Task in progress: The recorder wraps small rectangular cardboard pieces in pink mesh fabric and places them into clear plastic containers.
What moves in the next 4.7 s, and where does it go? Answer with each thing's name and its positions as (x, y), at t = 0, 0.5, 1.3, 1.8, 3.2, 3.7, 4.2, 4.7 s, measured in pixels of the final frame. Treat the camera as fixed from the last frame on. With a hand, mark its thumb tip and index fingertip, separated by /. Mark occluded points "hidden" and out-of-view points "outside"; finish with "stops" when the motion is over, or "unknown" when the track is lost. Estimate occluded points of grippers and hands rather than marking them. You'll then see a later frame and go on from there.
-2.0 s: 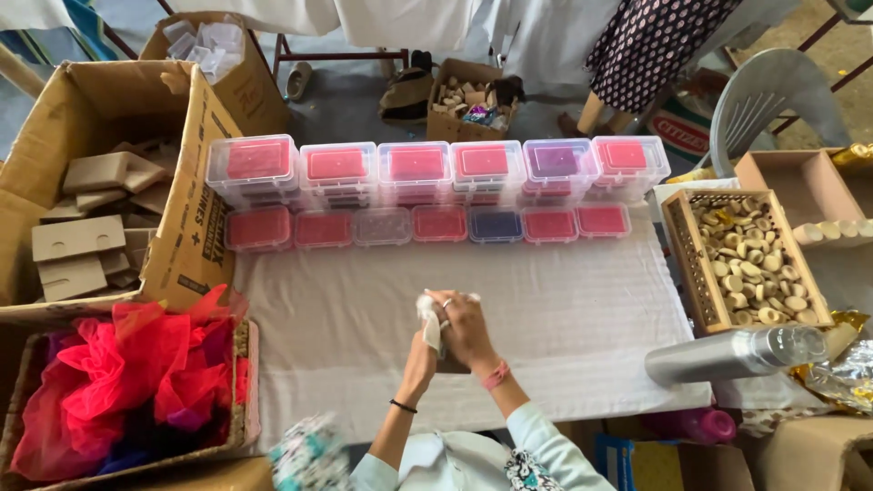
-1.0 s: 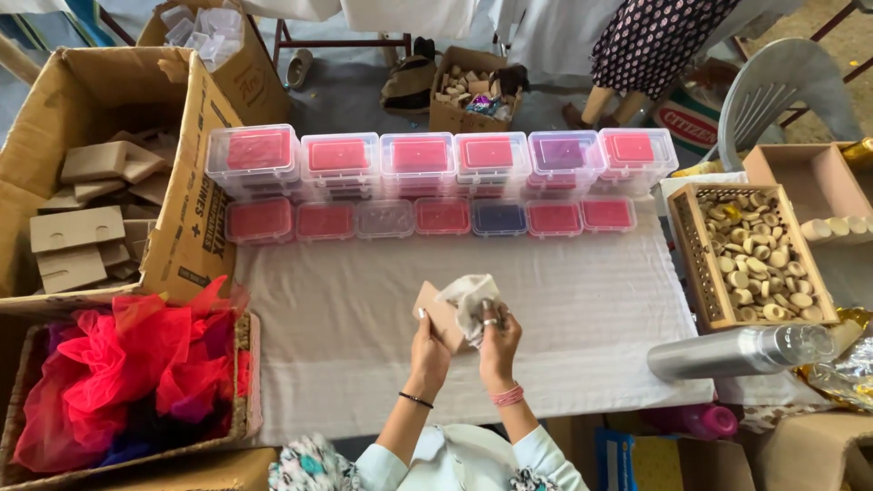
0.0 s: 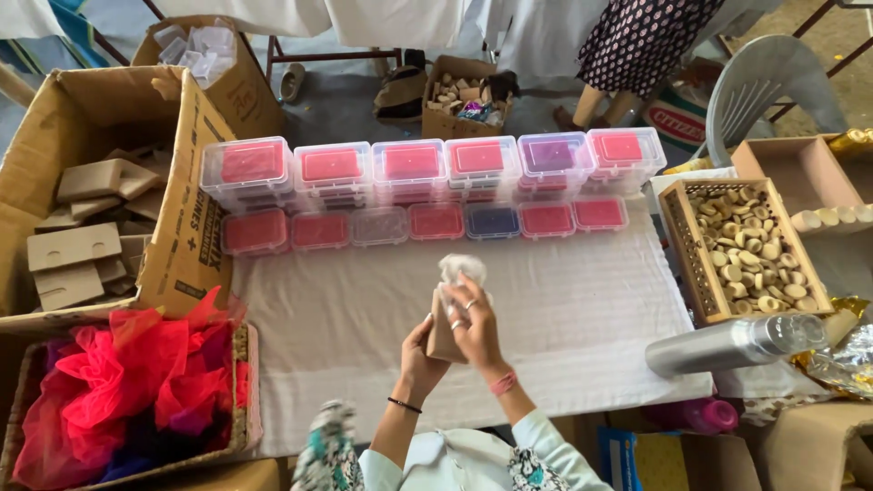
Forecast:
white wiping cloth: (462, 271) (446, 306) (441, 329) (434, 319) (433, 315) (447, 291) (435, 344) (456, 293)
small brown rectangular board: (445, 327) (448, 352) (432, 311) (415, 309) hidden (447, 332) (413, 313) (443, 321)
left hand: (425, 318)/(443, 311) (437, 327)/(449, 329) (427, 316)/(415, 298) (407, 313)/(443, 308) (422, 316)/(439, 302) (429, 314)/(452, 308) (397, 316)/(404, 309) (432, 317)/(454, 304)
right hand: (459, 310)/(446, 290) (449, 319)/(437, 302) (438, 355)/(441, 328) (428, 360)/(426, 324) (433, 342)/(434, 318) (456, 299)/(452, 283) (446, 347)/(442, 328) (454, 312)/(458, 280)

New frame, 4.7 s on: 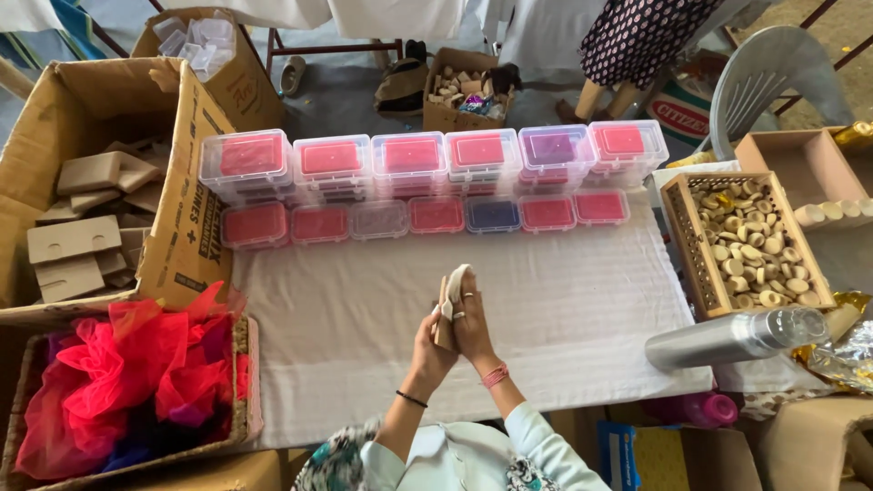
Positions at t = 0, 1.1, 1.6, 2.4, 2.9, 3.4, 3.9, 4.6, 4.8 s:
white wiping cloth: (456, 286) (462, 311) (432, 288) (453, 281) (455, 319) (444, 299) (431, 301) (444, 302) (459, 302)
small brown rectangular board: (442, 314) (374, 326) stops
small brown rectangular board: hidden hidden hidden (444, 326) (418, 313) (423, 306) (436, 322) (457, 348) (463, 347)
left hand: (432, 311)/(454, 298) (399, 316)/(382, 304) (425, 309)/(452, 299) (425, 311)/(445, 309) (399, 306)/(405, 299) (424, 308)/(442, 300) (417, 308)/(439, 296) (441, 311)/(450, 327) (455, 320)/(453, 330)
right hand: (453, 305)/(458, 274) (445, 343)/(459, 312) (436, 327)/(436, 296) (466, 291)/(460, 285) (470, 344)/(460, 326) (442, 330)/(439, 295) (435, 348)/(432, 304) (453, 310)/(445, 289) (468, 292)/(465, 292)

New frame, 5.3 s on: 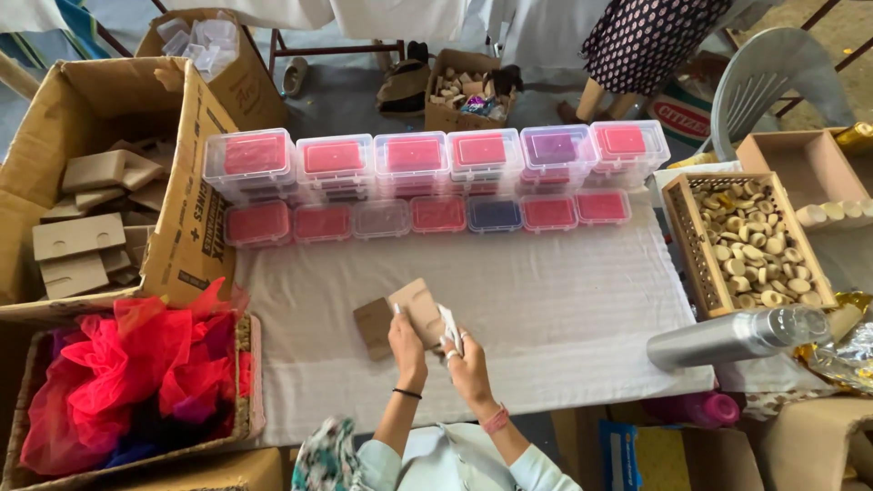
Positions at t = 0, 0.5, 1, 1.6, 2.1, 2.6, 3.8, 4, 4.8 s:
white wiping cloth: (450, 330) (439, 309) (465, 323) (445, 350) (448, 298) (432, 292) (442, 323) (481, 334) (491, 340)
small brown rectangular board: (419, 311) (425, 303) (436, 306) (424, 310) (449, 330) (441, 334) (423, 318) (412, 315) (436, 313)
left hand: (399, 311)/(417, 317) (418, 319)/(433, 312) (423, 318)/(437, 311) (411, 308)/(431, 303) (431, 310)/(453, 303) (421, 309)/(449, 301) (408, 313)/(422, 305) (397, 312)/(406, 304) (348, 329)/(349, 321)
right hand: (448, 340)/(444, 335) (456, 340)/(443, 321) (484, 327)/(475, 314) (463, 355)/(453, 344) (461, 309)/(456, 275) (448, 314)/(434, 287) (470, 351)/(455, 334) (491, 334)/(490, 312) (441, 331)/(437, 317)

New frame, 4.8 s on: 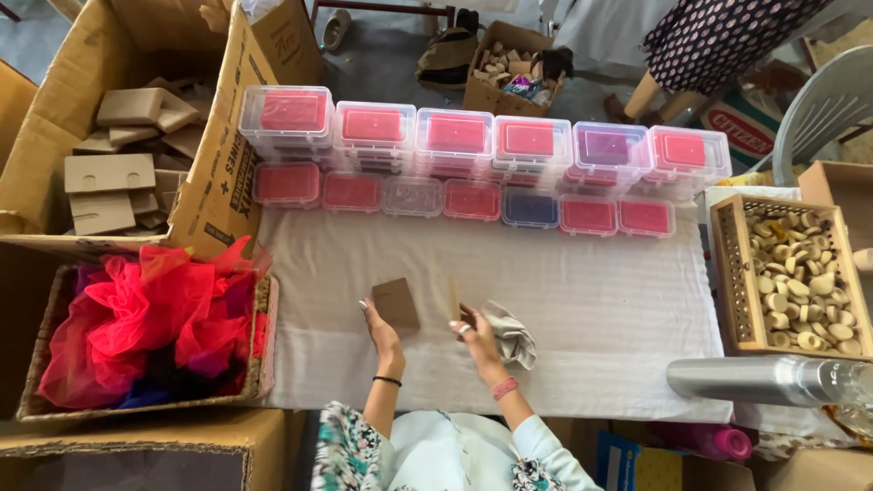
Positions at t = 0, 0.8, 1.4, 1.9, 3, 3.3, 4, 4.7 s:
white wiping cloth: (510, 336) (510, 336) (510, 336) (493, 335) (459, 316) (476, 337) (464, 290) (473, 309)
small brown rectangular board: (396, 306) (405, 308) (413, 311) (433, 308) (433, 300) (418, 296) (431, 305) (445, 300)
small brown rectangular board: (456, 303) (398, 309) (421, 306) (441, 305) (441, 295) (424, 289) (435, 293) (452, 295)
left hand: (365, 304)/(367, 296) (356, 321)/(374, 311) (412, 305)/(396, 277) (433, 300)/(426, 276) (445, 299)/(426, 274) (422, 291)/(400, 276) (410, 289)/(426, 293) (458, 305)/(406, 268)
right hand: (458, 321)/(455, 306) (397, 341)/(410, 304) (427, 339)/(429, 311) (509, 344)/(502, 327) (458, 337)/(463, 321) (487, 334)/(488, 322) (473, 325)/(466, 309) (488, 323)/(485, 311)

